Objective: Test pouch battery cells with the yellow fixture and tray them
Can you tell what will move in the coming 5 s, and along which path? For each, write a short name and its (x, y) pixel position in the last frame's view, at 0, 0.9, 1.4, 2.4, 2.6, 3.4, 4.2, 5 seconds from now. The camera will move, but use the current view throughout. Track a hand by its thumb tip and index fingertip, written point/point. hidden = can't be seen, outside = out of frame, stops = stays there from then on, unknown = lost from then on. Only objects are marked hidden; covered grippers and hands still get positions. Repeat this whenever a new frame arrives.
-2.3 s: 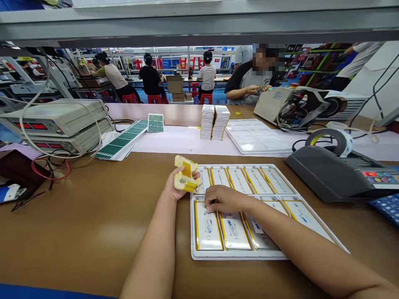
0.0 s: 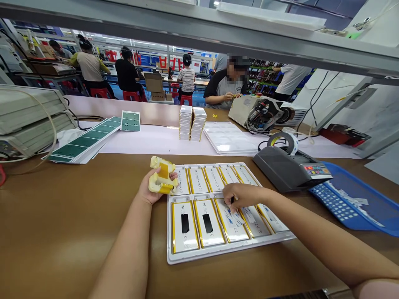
yellow plastic fixture: (162, 175) (161, 175) (162, 175) (161, 174) (162, 174) (160, 174) (160, 173) (181, 176)
thin black pick tool: (233, 200) (230, 201) (247, 196) (265, 186) (266, 189) hidden hidden hidden
white adhesive backing strips: (233, 215) (231, 217) (250, 212) (268, 205) (269, 206) (273, 206) hidden hidden
left hand: (161, 170)/(171, 169) (161, 170)/(170, 168) (161, 170)/(170, 167) (163, 169)/(171, 166) (162, 168)/(170, 166) (162, 168)/(169, 166) (162, 168)/(167, 165) (183, 171)/(189, 166)
right hand: (230, 213)/(231, 209) (227, 216)/(229, 211) (245, 208)/(246, 204) (263, 199)/(264, 196) (264, 202)/(265, 198) (269, 205)/(269, 200) unknown

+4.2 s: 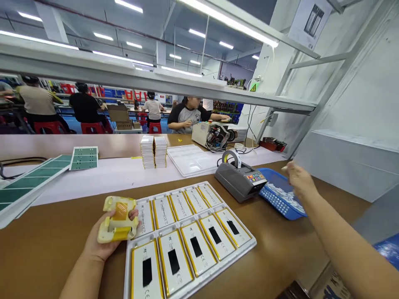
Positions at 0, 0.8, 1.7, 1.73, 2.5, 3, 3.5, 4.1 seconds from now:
yellow plastic fixture: (119, 219) (142, 217) (135, 235) (133, 236) (129, 232) (131, 235) (122, 240) (127, 234)
pouch battery cell with black strip: (215, 235) (215, 235) (215, 235) (215, 235) (215, 235) (207, 225) (144, 218) (214, 231)
pouch battery cell with black strip: (233, 227) (233, 227) (141, 214) (138, 218) (132, 217) (131, 223) (120, 227) (126, 222)
left hand: (120, 213)/(128, 206) (144, 211)/(152, 202) (123, 211)/(144, 206) (121, 211)/(143, 206) (108, 210)/(137, 200) (108, 214)/(138, 203) (102, 216)/(132, 205) (106, 211)/(135, 204)

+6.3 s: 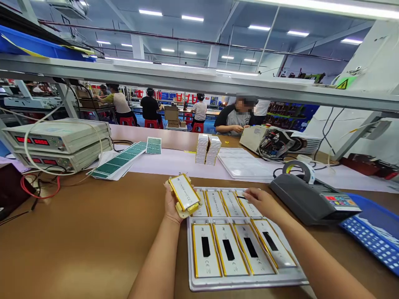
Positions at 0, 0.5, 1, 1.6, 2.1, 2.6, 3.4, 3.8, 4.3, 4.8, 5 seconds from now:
yellow plastic fixture: (184, 202) (168, 194) (166, 195) (165, 196) (206, 192) (200, 194) (198, 208) (195, 203) (194, 202) (194, 205) (196, 206)
pouch battery cell with black strip: (271, 242) (271, 242) (271, 242) (271, 242) (271, 242) (270, 233) (202, 196) (195, 193) (195, 193) (195, 196) hidden
silver pouch battery cell: (184, 191) (170, 188) hidden hidden hidden hidden hidden hidden hidden hidden hidden
silver pouch battery cell: (248, 205) (248, 205) (248, 205) (248, 205) (248, 205) (248, 205) (248, 205) (248, 205) (248, 205) (216, 183) (198, 193)
thin black pick tool: (241, 197) (257, 199) (260, 199) (260, 202) (283, 225) hidden hidden hidden (256, 197) (255, 205) (255, 208)
left hand: (167, 184)/(186, 180) (172, 187)/(171, 179) unknown
right hand: (243, 193)/(244, 198) (262, 195)/(259, 197) (265, 197)/(261, 200) (263, 201)/(261, 204) (289, 223)/(286, 225) (275, 216)/(277, 224) (209, 190)/(213, 192) (252, 191)/(250, 192) (253, 191)/(255, 197) (222, 181)/(224, 183) (203, 188)/(204, 190)

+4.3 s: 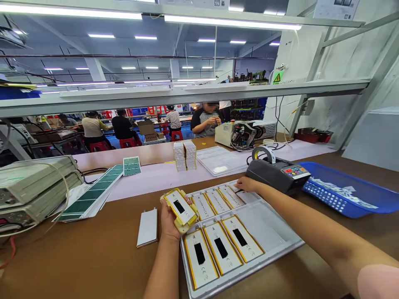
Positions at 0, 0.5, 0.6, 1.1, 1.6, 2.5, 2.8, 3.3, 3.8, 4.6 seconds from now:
yellow plastic fixture: (180, 216) (181, 219) (183, 219) (176, 219) (151, 214) (146, 225) (148, 213) (194, 224) (190, 220) (184, 222)
pouch battery cell with black strip: (240, 238) (240, 238) (240, 238) (240, 238) (240, 238) (243, 231) (239, 219) (199, 207) (189, 211) (182, 214)
pouch battery cell with black strip: (180, 207) (180, 209) hidden hidden hidden hidden hidden (144, 232) stops
silver pouch battery cell: (231, 195) (198, 190) (184, 205) (175, 207) (150, 205) hidden hidden hidden hidden hidden
thin black pick tool: (238, 191) (239, 199) (239, 202) (240, 213) (246, 225) hidden hidden hidden (216, 188) hidden
left hand: (165, 199)/(182, 194) (165, 201)/(184, 195) (165, 202)/(184, 195) (159, 202)/(174, 194) (152, 200)/(154, 195) (154, 218)/(148, 218) (154, 208)/(148, 205) (183, 202)/(201, 199) (173, 202)/(192, 199) (168, 204)/(185, 203)
right hand: (235, 187)/(238, 191) (203, 186)/(206, 188) (187, 199)/(189, 200) (241, 209)/(243, 211) (249, 220)/(250, 223) (241, 223)/(247, 222) (239, 211)/(245, 214) (199, 200)/(204, 201) (217, 185)/(219, 187) (215, 193)/(219, 199)

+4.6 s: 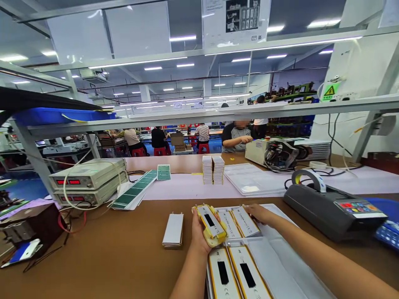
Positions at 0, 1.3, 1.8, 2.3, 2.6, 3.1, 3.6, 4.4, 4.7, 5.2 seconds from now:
yellow plastic fixture: (210, 229) (197, 222) (189, 220) (181, 218) (183, 217) (232, 225) (238, 236) (215, 224) (205, 222) (199, 223)
pouch battery cell with black strip: (247, 275) (247, 275) (247, 275) (247, 270) (247, 269) (256, 229) (238, 229) (215, 216) (206, 214) (198, 217)
pouch battery cell with black strip: (209, 221) hidden hidden hidden hidden (173, 224) stops
silver pouch battery cell: (245, 221) (197, 215) hidden hidden hidden hidden hidden hidden hidden hidden
thin black pick tool: hidden (254, 243) hidden hidden hidden hidden hidden (252, 228) (240, 217) hidden
left hand: (197, 208)/(212, 211) (201, 214)/(202, 206) unknown
right hand: (244, 209)/(249, 217) (257, 237)/(260, 244) (268, 258)/(267, 263) (255, 259)/(255, 260) (257, 259)/(251, 259) (260, 222)/(256, 225) (251, 228)/(248, 235) (260, 228)/(254, 230) (245, 216)/(240, 217) (239, 220)/(234, 219)

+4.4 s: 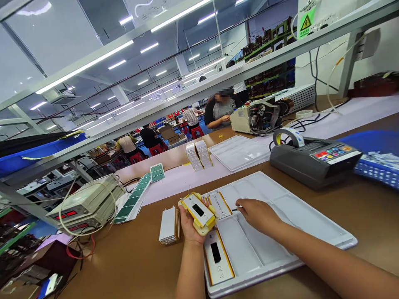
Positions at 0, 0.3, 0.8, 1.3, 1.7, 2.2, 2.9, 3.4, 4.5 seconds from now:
yellow plastic fixture: (199, 218) (192, 217) (187, 220) (188, 222) (189, 222) (196, 221) (193, 222) (194, 224) (168, 209)
pouch battery cell with black strip: (198, 210) (192, 210) (186, 214) (187, 216) (188, 217) (193, 214) (191, 214) hidden hidden
silver pouch battery cell: (219, 203) (219, 203) (219, 203) (213, 208) (212, 209) (215, 204) (224, 201) (194, 210) hidden
thin black pick tool: (236, 209) (225, 201) hidden hidden hidden hidden hidden hidden (223, 226)
left hand: (183, 205)/(198, 197) (177, 208)/(188, 200) (173, 210)/(182, 204) (173, 212)/(184, 207) (173, 213)/(185, 208) (178, 211)/(191, 203) (177, 211)/(189, 204) (175, 211)/(187, 199) (174, 204)/(168, 201)
right hand: (242, 207)/(239, 209) (229, 199)/(227, 200) (226, 203)/(223, 202) (213, 200)/(219, 208) (211, 202)/(220, 207) (213, 210)/(217, 198) (223, 198)/(222, 195) (193, 209)/(193, 204) (228, 221)/(231, 226)

